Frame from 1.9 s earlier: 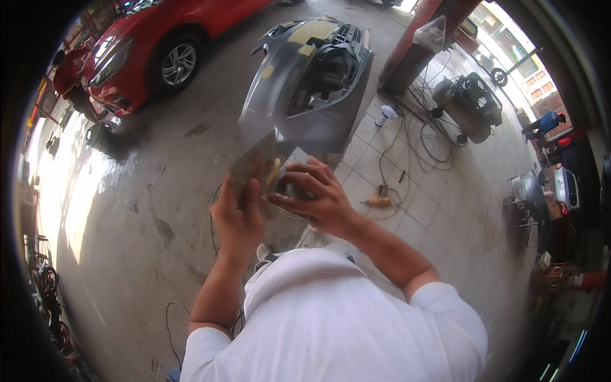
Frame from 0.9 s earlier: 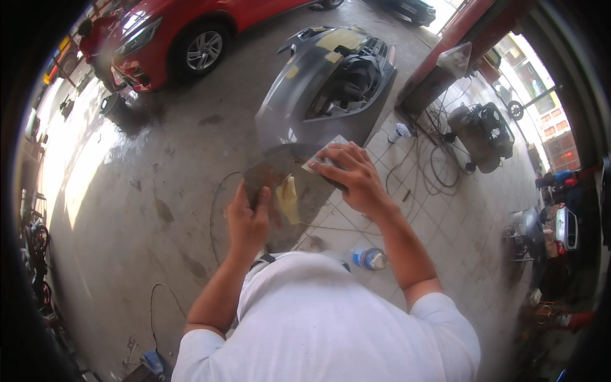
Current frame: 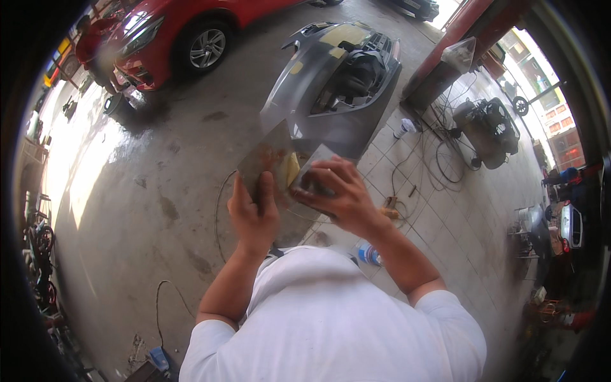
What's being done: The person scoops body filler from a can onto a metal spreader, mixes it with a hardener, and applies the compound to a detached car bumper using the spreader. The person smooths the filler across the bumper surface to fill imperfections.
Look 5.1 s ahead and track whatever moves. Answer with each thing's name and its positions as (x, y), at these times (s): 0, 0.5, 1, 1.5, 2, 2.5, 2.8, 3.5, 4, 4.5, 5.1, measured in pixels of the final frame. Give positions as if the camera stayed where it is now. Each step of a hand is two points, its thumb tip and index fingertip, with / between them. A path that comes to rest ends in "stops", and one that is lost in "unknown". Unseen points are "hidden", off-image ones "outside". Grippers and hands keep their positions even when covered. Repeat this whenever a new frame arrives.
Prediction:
large rusty metal mixing plate: (267, 162) (243, 165) (258, 175) (259, 173) (264, 171) (251, 181) (232, 173) (220, 158) (290, 180) (284, 178) (268, 162)
small metal spreader: (316, 172) (309, 175) (303, 187) (310, 189) (300, 186) (314, 149) (297, 189) (292, 193) (320, 158) (325, 177) (321, 152)
left hand: (258, 174)/(252, 164) (246, 168)/(238, 161) (240, 163)/(241, 152) (241, 176)/(241, 164) (259, 177)/(250, 168) (240, 179)/(238, 169) (228, 173)/(219, 165) (214, 170)/(201, 156) (281, 190)/(275, 182) (264, 167)/(265, 157) (265, 172)/(255, 163)
right hand: (323, 199)/(297, 193) (313, 200)/(290, 195) (298, 208)/(284, 201) (311, 206)/(294, 192) (303, 209)/(285, 205) (318, 175)/(297, 167) (306, 208)/(280, 207) (293, 224)/(276, 223) (321, 191)/(301, 182) (325, 197)/(309, 187) (322, 189)/(296, 184)

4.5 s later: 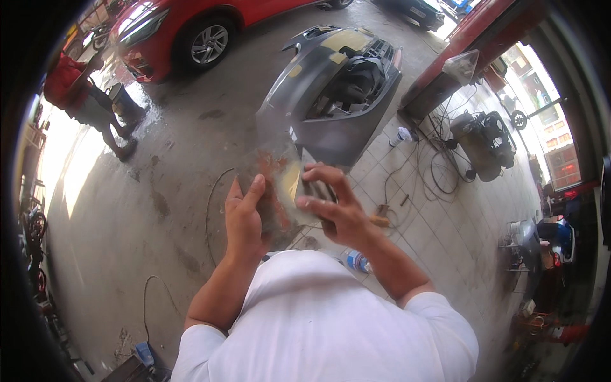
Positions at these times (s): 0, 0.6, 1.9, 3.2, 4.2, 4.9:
large rusty metal mixing plate: (272, 188) (256, 171) (251, 179) (257, 174) (239, 209) (237, 192)
small metal spreader: (313, 189) (311, 163) (286, 182) (303, 169) (288, 224) (295, 210)
left hand: (252, 176)/(254, 165) (253, 181)/(242, 171) (253, 195)/(242, 184) (248, 189)/(241, 179) (228, 213)/(220, 202) (233, 194)/(227, 186)
right hand: (313, 208)/(296, 199) (310, 200)/(284, 195) (296, 203)/(269, 198) (298, 209)/(272, 206) (292, 246)/(269, 246) (304, 230)/(277, 228)

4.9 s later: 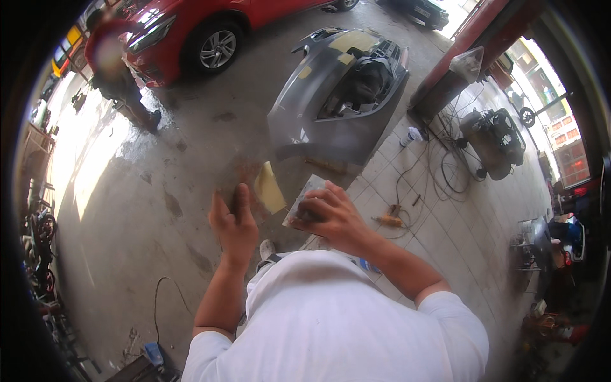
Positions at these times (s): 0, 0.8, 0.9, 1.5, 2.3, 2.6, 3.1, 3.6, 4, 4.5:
large rusty metal mixing plate: (251, 185) (284, 205) (287, 204) (270, 181) (262, 147) (240, 147) (279, 164) (298, 178) (273, 165) (263, 155)
small metal spreader: (307, 203) (321, 169) (318, 174) (323, 155) (317, 160) (306, 174) (331, 195) (325, 173) (322, 200) (321, 190)
left hand: (247, 187)/(241, 180) (276, 202)/(267, 190) (276, 199)/(266, 187) (248, 170)/(250, 158) (253, 156)/(241, 145) (235, 148)/(229, 134) (262, 169)/(260, 155) (286, 185)/(277, 171) (251, 157)/(250, 145) (257, 155)/(251, 147)
right hand: (316, 224)/(290, 221) (330, 192)/(308, 180) (326, 197)/(303, 185) (328, 181)/(301, 168) (316, 195)/(289, 188) (315, 205)/(287, 199) (326, 206)/(329, 176) (334, 197)/(311, 186) (315, 220)/(297, 209) (331, 210)/(304, 206)

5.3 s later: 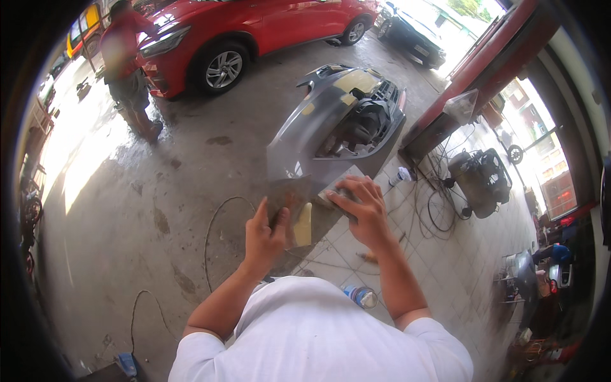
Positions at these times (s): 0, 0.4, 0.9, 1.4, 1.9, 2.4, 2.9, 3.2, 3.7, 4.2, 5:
large rusty metal mixing plate: (289, 208) (267, 183) (278, 198) (272, 184) (285, 227) (262, 191) (262, 195) (269, 197) (274, 204) (249, 194) (263, 194)
small metal spreader: (343, 189) (314, 219) (328, 196) (311, 215) (338, 199) (306, 229) (312, 218) (308, 207) (328, 186) (310, 230) (302, 208)
left hand: (283, 211)/(279, 197) (265, 184)/(256, 173) (265, 195)/(263, 186) (265, 188)/(256, 173) (276, 220)/(276, 211) (254, 184)/(252, 173) (260, 193)/(254, 187) (265, 198)/(257, 186) (268, 207)/(263, 194) (243, 191)/(241, 182) (259, 207)/(251, 195)
right hand: (348, 212)/(327, 198) (322, 243)/(301, 234) (333, 226)/(313, 213) (309, 238)/(291, 229) (336, 222)/(320, 209) (300, 253)/(294, 241) (313, 236)/(295, 231) (308, 232)/(288, 226) (333, 209)/(312, 196) (310, 249)/(291, 246) (306, 237)/(281, 233)

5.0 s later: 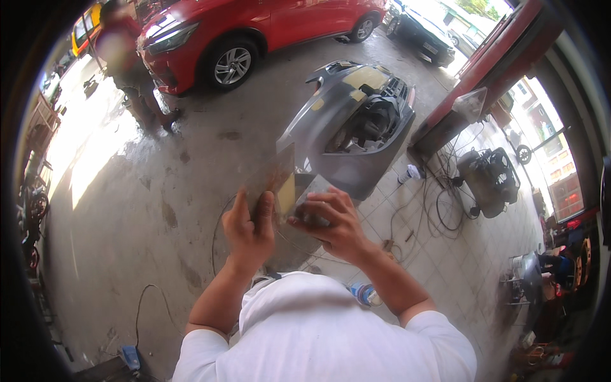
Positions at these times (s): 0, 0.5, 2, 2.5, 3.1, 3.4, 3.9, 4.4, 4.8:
large rusty metal mixing plate: (274, 186) (281, 212) (274, 189) (272, 195) (273, 193) (279, 191) (251, 198) (212, 177) (179, 128)
small metal spreader: (312, 202) (336, 186) (318, 192) (311, 199) (329, 204) (311, 198) (304, 177) (244, 176) (220, 157)
left hand: (269, 199)/(261, 187) (274, 209)/(271, 197) (265, 192)/(261, 183) (251, 183)/(254, 173) (263, 195)/(260, 183) (279, 201)/(272, 192) (233, 184)/(237, 173) (201, 185)/(194, 174) (172, 133)/(173, 127)
right hand: (316, 231)/(291, 226) (339, 208)/(317, 195) (318, 220)/(295, 213) (312, 220)/(297, 212) (339, 223)/(318, 209) (318, 222)/(296, 214) (310, 206)/(284, 194) (244, 210)/(223, 199) (216, 184)/(196, 166)

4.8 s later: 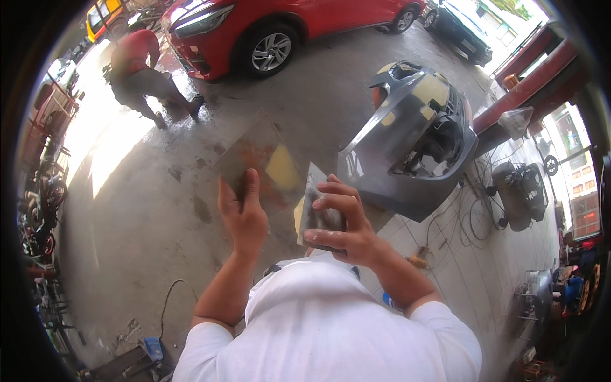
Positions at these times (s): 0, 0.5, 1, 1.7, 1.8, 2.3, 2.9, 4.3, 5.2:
large rusty metal mixing plate: (259, 164) (248, 110) (237, 78) (238, 75) (229, 69) (226, 73) (212, 65) (376, 44) (438, 87)
small metal spreader: (323, 210) (289, 130) (274, 114) (259, 73) (249, 81) (263, 75) (239, 78) (398, 72) (424, 111)
left hand: (250, 172)/(248, 159) (237, 113)/(236, 105) (228, 76)/(232, 70) (228, 79)/(231, 75) (224, 72)/(227, 68) (215, 67)/(224, 65) (207, 63)/(208, 59) (374, 35)/(379, 40) (441, 78)/(445, 83)
right hand: (312, 236)/(299, 229) (291, 147)/(276, 119) (276, 108)/(272, 99) (256, 95)/(242, 76) (246, 102)/(230, 84) (258, 96)/(240, 79) (233, 101)/(213, 87) (383, 73)/(382, 65) (416, 107)/(428, 113)

